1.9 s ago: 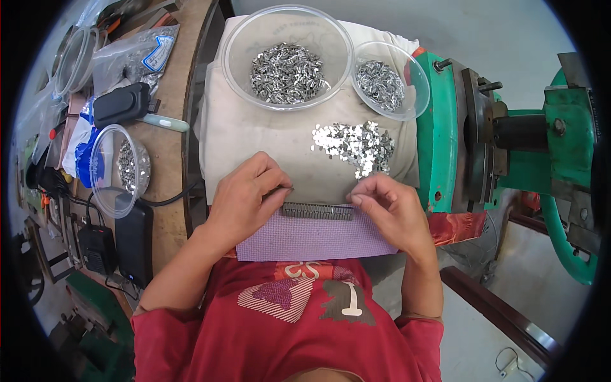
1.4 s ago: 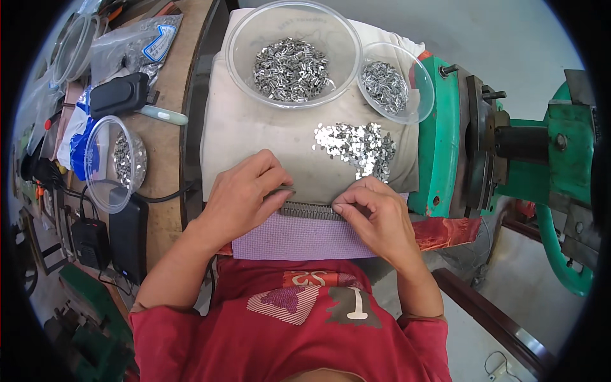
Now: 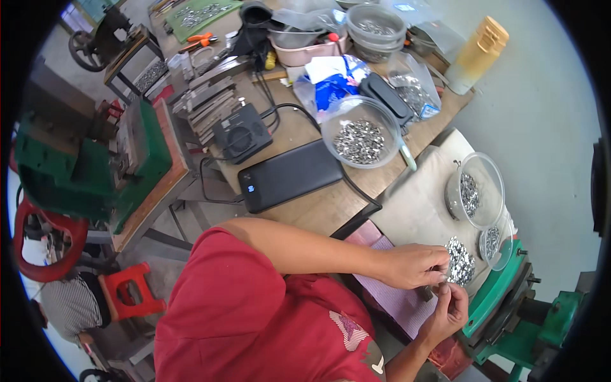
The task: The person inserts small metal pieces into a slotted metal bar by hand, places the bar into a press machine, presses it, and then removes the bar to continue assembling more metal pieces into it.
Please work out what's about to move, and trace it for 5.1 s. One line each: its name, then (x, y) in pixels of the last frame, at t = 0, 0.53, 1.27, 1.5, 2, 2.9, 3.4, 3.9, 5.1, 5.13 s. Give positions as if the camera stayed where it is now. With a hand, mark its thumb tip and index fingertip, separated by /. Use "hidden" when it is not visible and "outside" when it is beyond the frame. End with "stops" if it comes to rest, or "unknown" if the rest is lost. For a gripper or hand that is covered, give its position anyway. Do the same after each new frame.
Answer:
left hand: (437, 280)/(436, 271) (441, 255)/(441, 247) (445, 252)/(445, 243) (446, 254)/(445, 245) (444, 250)/(444, 242) (422, 256)/(427, 250) (408, 252)/(416, 246) (404, 253)/(415, 248) (399, 253)/(404, 250) (398, 254)/(404, 250)
right hand: (442, 287)/(443, 286) (465, 290)/(462, 290) (466, 287)/(463, 286) (463, 286)/(460, 287) (459, 286)/(457, 287) (443, 292)/(441, 291) (426, 299)/(429, 297) (422, 294)/(426, 292) (422, 303)/(436, 292) (424, 303)/(439, 292)

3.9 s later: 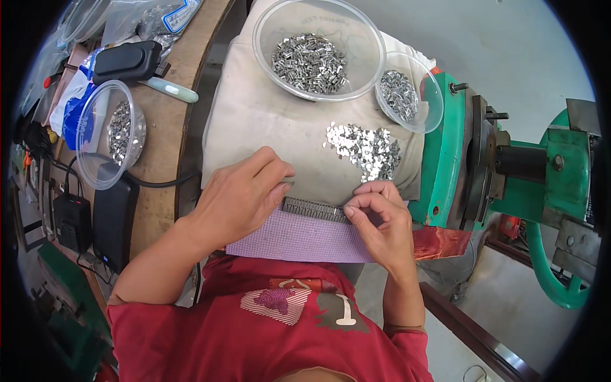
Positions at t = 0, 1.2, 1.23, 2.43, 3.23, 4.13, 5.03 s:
left hand: (278, 189)/(285, 175) (273, 193)/(276, 184) (273, 193)/(276, 184) (294, 218)/(302, 209) (349, 240)/(360, 230) (408, 86)/(406, 72) (405, 77)/(403, 74)
right hand: (346, 212)/(350, 205) (354, 220)/(362, 201) (356, 219)/(365, 199) (382, 97)/(381, 88) (380, 104)/(379, 99) (416, 80)/(411, 85) (422, 78)/(410, 72)

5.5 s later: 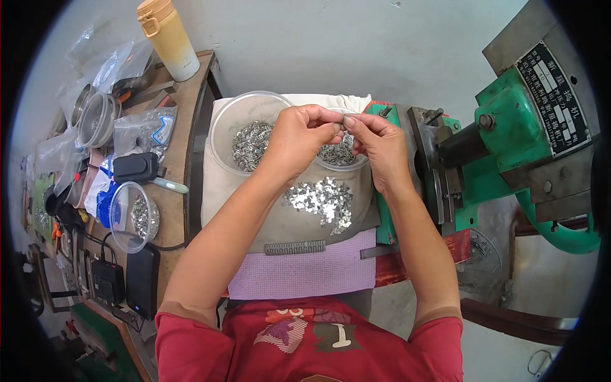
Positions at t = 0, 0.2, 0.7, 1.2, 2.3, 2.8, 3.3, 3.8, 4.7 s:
left hand: (338, 125)/(341, 120) (338, 124)/(342, 119) (334, 129)/(334, 122) (330, 132)/(324, 133) (248, 251)/(231, 220) (249, 245)/(242, 221) (248, 247)/(248, 228) (249, 248)/(249, 228) unknown
right hand: (344, 118)/(341, 118) (345, 118)/(340, 119) (344, 121)/(341, 123) (343, 143)/(344, 147) (317, 226)/(316, 219) (329, 241)/(328, 234) (324, 246)/(325, 238) (321, 248)/(324, 238) (335, 247)/(336, 236)

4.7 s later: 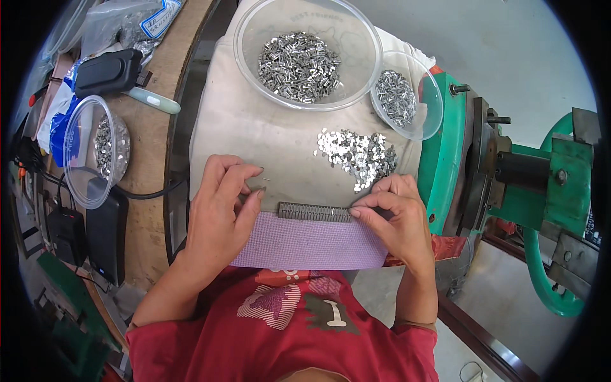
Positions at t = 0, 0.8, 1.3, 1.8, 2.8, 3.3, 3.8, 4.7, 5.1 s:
flat dark metal strip: (400, 232) (400, 232) hidden hidden hidden hidden (398, 233) (380, 236) (306, 210)
right hand: (355, 216)/(360, 204) (406, 131)/(413, 116) (336, 217)/(343, 201) (334, 214)/(343, 205) (332, 216)/(341, 205) (336, 214)/(340, 204) (380, 251)/(386, 242) (384, 251)/(397, 239) (334, 226)/(340, 210)

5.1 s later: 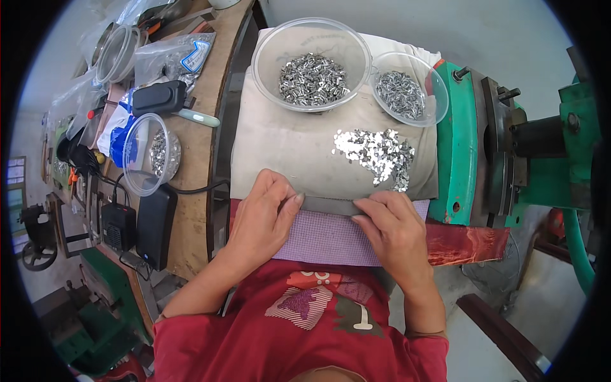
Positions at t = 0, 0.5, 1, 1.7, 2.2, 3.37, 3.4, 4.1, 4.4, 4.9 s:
slotted metal bar: (335, 204) (331, 201) (335, 213) (418, 220) (497, 218) (491, 172) (491, 172) (488, 171) (489, 183) (489, 183)
flat dark metal strip: (330, 205) (331, 209) (334, 221) (411, 226) (491, 217) (487, 169) (487, 169) (486, 169) (486, 182) (486, 182)
left hand: (297, 200)/(288, 199) (302, 212)/(292, 209) (300, 227)/(302, 208) (374, 216)/(393, 202) (491, 190)/(500, 185) (469, 207)/(495, 200) (469, 207)/(495, 200) (466, 211)/(496, 201) (464, 227)/(499, 160) (477, 222)/(492, 140)
right hand: (359, 221)/(361, 204) (358, 224)/(360, 204) (362, 231)/(371, 216) (425, 244)/(444, 236) (487, 241)/(501, 238) (481, 219)/(496, 210) (489, 216)/(501, 206) (501, 182)/(494, 184) stops

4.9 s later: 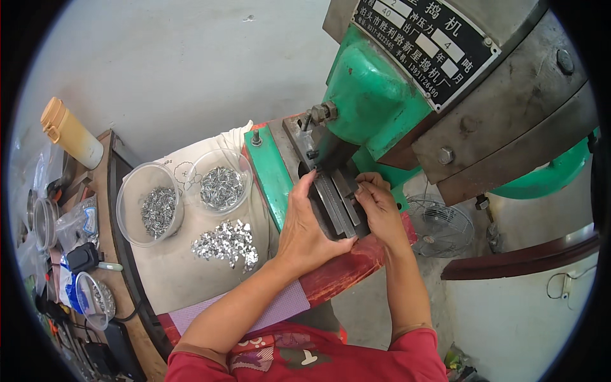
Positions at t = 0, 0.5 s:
left hand: (349, 239)/(308, 171) (331, 238)/(310, 174)
right hand: (353, 190)/(348, 193) (536, 206)/(540, 190)

